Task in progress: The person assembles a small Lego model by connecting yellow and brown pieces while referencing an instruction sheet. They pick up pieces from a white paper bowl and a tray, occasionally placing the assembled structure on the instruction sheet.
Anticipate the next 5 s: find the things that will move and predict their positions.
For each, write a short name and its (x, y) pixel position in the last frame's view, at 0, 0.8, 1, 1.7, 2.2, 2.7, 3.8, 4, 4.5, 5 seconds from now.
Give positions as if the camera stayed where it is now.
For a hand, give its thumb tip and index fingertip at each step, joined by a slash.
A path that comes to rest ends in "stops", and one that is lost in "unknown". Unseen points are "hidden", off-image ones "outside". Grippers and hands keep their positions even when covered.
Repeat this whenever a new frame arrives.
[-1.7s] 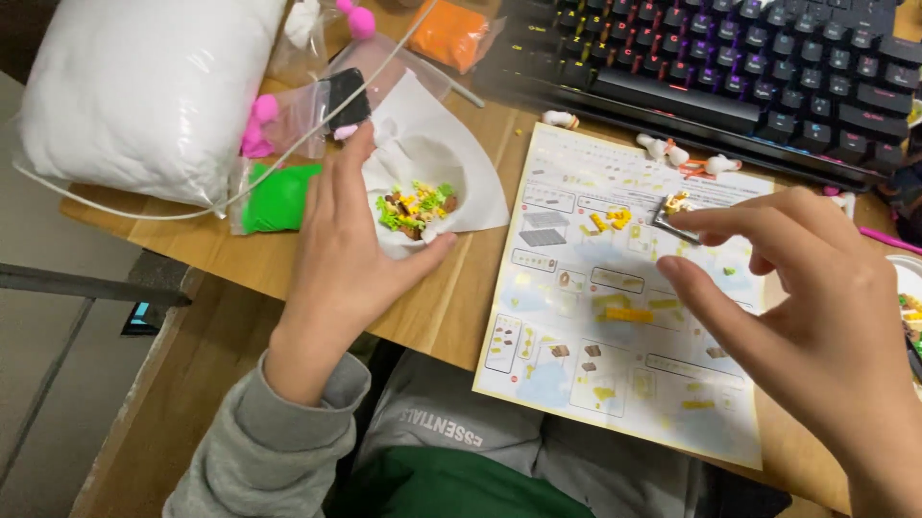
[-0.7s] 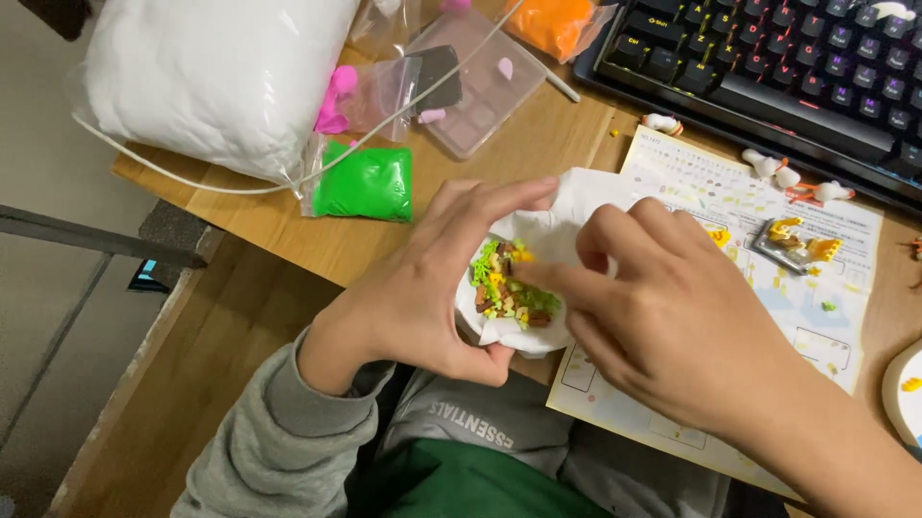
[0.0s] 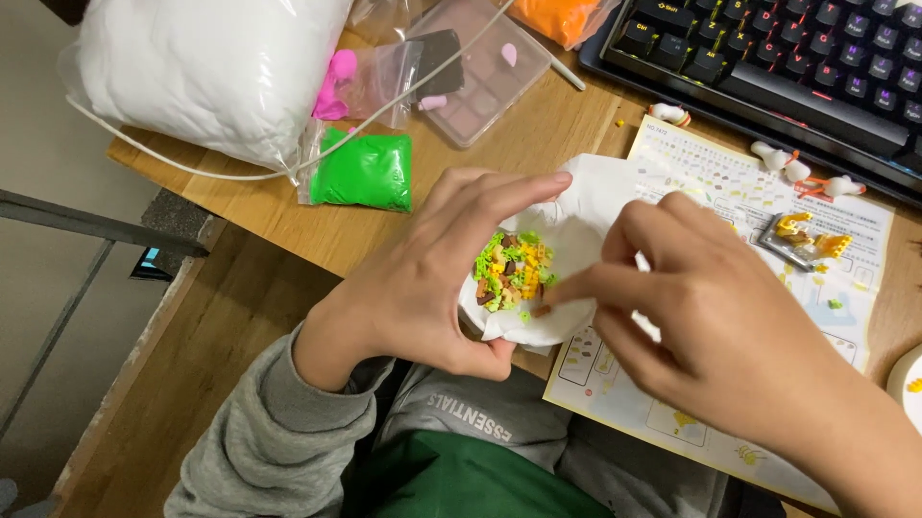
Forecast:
white paper-lined bowl of bricks: (526, 266) (529, 266) (528, 264) (509, 259) (484, 245) (489, 247) (505, 251) (504, 250) (513, 221) (517, 188)
left hand: (509, 347)/(556, 188) (518, 348)/(566, 188) (519, 345)/(568, 184) (503, 326)/(554, 159) (488, 309)/(518, 153) (497, 309)/(525, 151) (508, 317)/(543, 164) (507, 314)/(547, 164) (517, 285)/(529, 128) (533, 242)/(510, 117)
right hand: (598, 305)/(551, 296) (589, 293)/(558, 280) (569, 277)/(554, 266) (537, 256)/(574, 264) (509, 251)/(524, 242) (510, 242)/(536, 224) (543, 264)/(538, 254) (533, 256)/(540, 259) (632, 199)/(645, 194) (827, 307)/(824, 291)

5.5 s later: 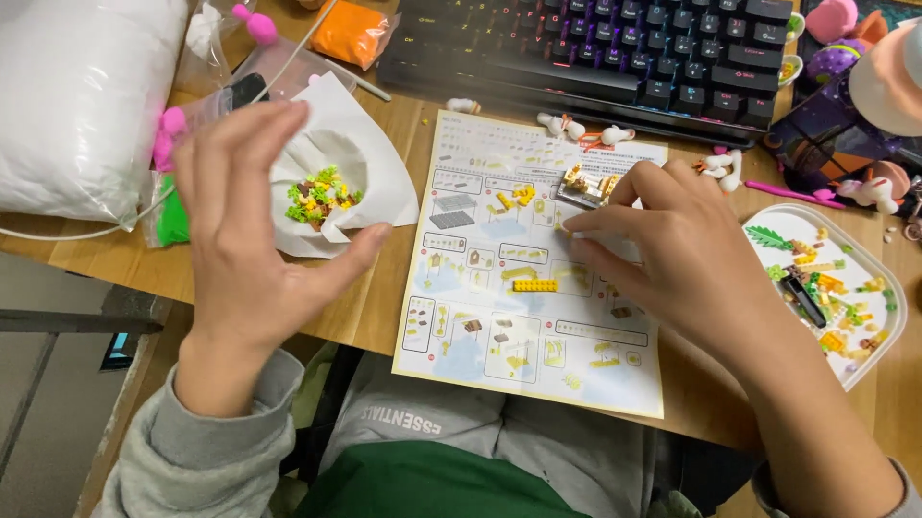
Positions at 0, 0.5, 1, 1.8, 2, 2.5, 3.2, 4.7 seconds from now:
long yellow Lego plate: (534, 285) (534, 285) (534, 285) (534, 285) (534, 285) (546, 287) (483, 222) hidden
left hand: (391, 223)/(311, 117) (512, 187)/(507, 188) (512, 192)/(505, 198) (511, 203)/(504, 199) (512, 202)/(499, 199) (518, 343)/(512, 336) (472, 266)/(467, 258) (495, 238)/(514, 239)
right hand: (579, 244)/(570, 227) (579, 196)/(581, 180) (538, 206)/(534, 196) (518, 192)/(535, 181) (526, 192)/(534, 194) (534, 186)/(536, 185) (517, 191)/(521, 189) (534, 246)/(535, 230)

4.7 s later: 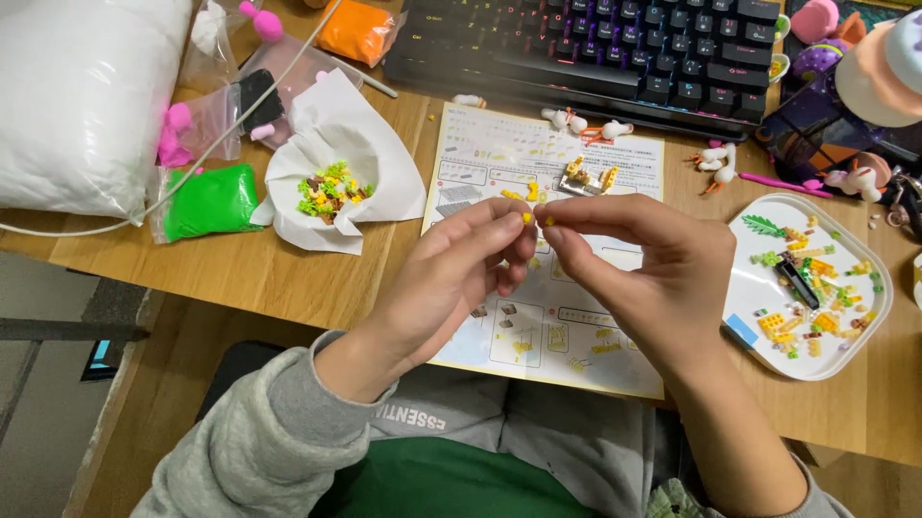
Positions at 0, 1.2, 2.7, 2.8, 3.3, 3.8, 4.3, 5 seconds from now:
long yellow Lego plate: hidden hidden hidden hidden (486, 221) (482, 229) (530, 263) (541, 271)
small yellow Lego brick: (526, 217) (538, 219) (533, 225) (530, 225) (447, 207) (437, 225) (496, 258) hidden
left hand: (514, 222)/(532, 223) (524, 224)/(534, 222) (526, 223)/(520, 243) (522, 222)/(519, 238) (441, 207)/(437, 220) (428, 225)/(432, 241) (488, 252)/(483, 277) (519, 275)/(517, 289)
right hand: (554, 227)/(554, 212) (542, 230)/(555, 217) (533, 235)/(541, 218) (530, 234)/(536, 214) (582, 219)/(579, 212) (484, 232)/(487, 220) (530, 275)/(518, 265) (543, 289)/(520, 259)

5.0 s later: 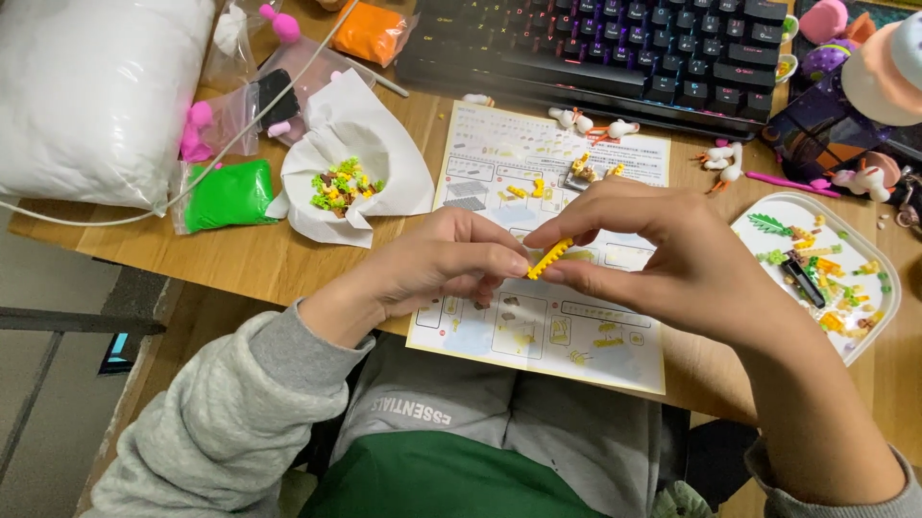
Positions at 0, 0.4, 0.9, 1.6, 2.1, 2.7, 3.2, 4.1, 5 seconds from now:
long yellow Lego plate: (549, 259) (545, 276) (543, 282) (555, 270) (558, 235) (557, 244) (554, 252) (542, 220) (557, 181)
small yellow Lego brick: hidden hidden hidden (534, 280) (543, 246) (543, 255) (544, 261) hidden hidden
left hand: (527, 267)/(526, 281) (530, 276)/(531, 284) (535, 280)/(530, 285) (525, 273)/(529, 284) (533, 245)/(543, 250) (531, 257)/(538, 257) (531, 263)/(539, 266) (539, 230)/(535, 234) (547, 189)/(553, 190)
right hand: (550, 278)/(529, 249) (552, 288)/(530, 261) (544, 284)/(537, 268) (546, 283)/(540, 269) (558, 245)/(547, 239) (557, 254)/(542, 241) (560, 264)/(550, 252) (546, 227)/(543, 217) (566, 198)/(564, 184)

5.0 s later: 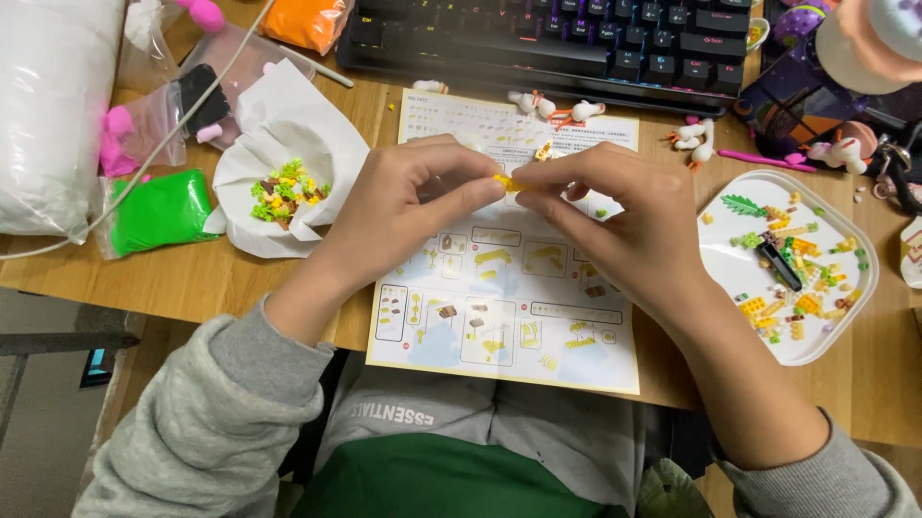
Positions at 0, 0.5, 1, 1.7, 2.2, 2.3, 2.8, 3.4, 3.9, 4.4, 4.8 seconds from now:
long yellow Lego plate: (506, 181) (510, 174) (505, 183) (451, 138) (434, 134) (427, 136) (445, 146) (508, 165) (506, 168) stops
left hand: (501, 187)/(510, 186) (493, 176)/(501, 177) (497, 195)/(502, 170) (446, 157)/(442, 140) (433, 146)/(431, 134) (429, 148)/(425, 138) (443, 157)/(441, 146) (500, 183)/(496, 162) (497, 183)/(498, 162) stops
right hand: (523, 193)/(519, 180) (526, 183)/(530, 174) (536, 187)/(534, 164) (596, 157)/(587, 159) (522, 191)/(520, 169) (495, 194)/(497, 168) (500, 147)/(501, 154) (538, 171)/(526, 156) (538, 176)/(528, 156) (541, 183)/(528, 161) (531, 180)/(522, 164)

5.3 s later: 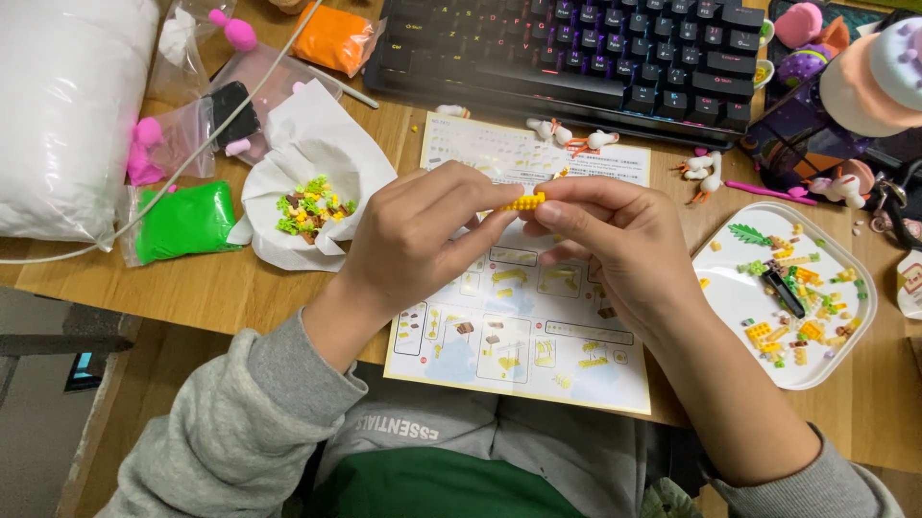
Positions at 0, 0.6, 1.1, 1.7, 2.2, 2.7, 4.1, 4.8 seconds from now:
long yellow Lego plate: (523, 203) (527, 203) (494, 188) (490, 164) (508, 187) (508, 203) (502, 206) (500, 201)
left hand: (510, 204)/(515, 194) (522, 214)/(525, 203) (498, 196)/(503, 186) (480, 176)/(489, 159) (502, 196)/(511, 184) (512, 210)/(526, 197) (516, 218)/(527, 203) (510, 214)/(523, 201)
right hand: (543, 212)/(538, 196) (538, 215)/(532, 193) (555, 208)/(555, 176) (559, 245)/(557, 241) (557, 225)/(559, 224) (543, 220)/(542, 218) (533, 217)/(539, 212) (522, 222)/(535, 211)

